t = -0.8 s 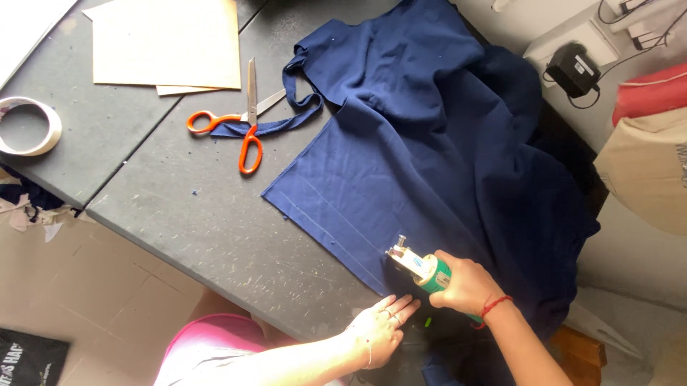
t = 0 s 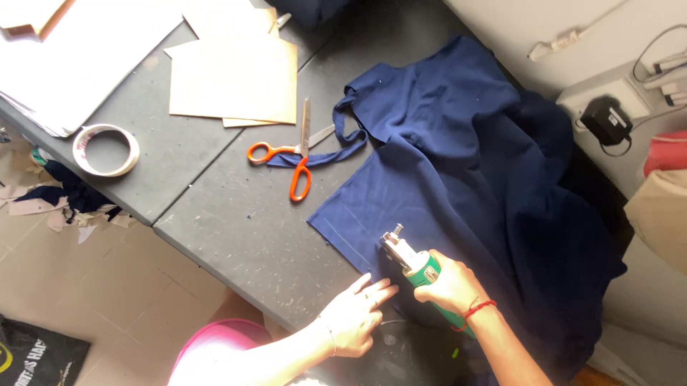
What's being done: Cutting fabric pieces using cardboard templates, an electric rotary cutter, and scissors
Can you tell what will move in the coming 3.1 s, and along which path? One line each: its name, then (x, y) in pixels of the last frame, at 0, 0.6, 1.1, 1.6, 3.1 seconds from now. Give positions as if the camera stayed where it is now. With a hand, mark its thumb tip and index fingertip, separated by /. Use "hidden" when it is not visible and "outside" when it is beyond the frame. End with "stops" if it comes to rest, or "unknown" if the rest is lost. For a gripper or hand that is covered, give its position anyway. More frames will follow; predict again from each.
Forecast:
green and white electric rotary cutter: (421, 269) (377, 219) (432, 282) outside (458, 338)
left hand: (365, 338)/(370, 325) (360, 335)/(363, 326) (357, 372)/(374, 360) outside/(417, 383) (399, 341)/(413, 324)
right hand: (420, 297)/(421, 275) (375, 243)/(380, 224) (430, 309)/(428, 271) outside (459, 368)/(459, 345)

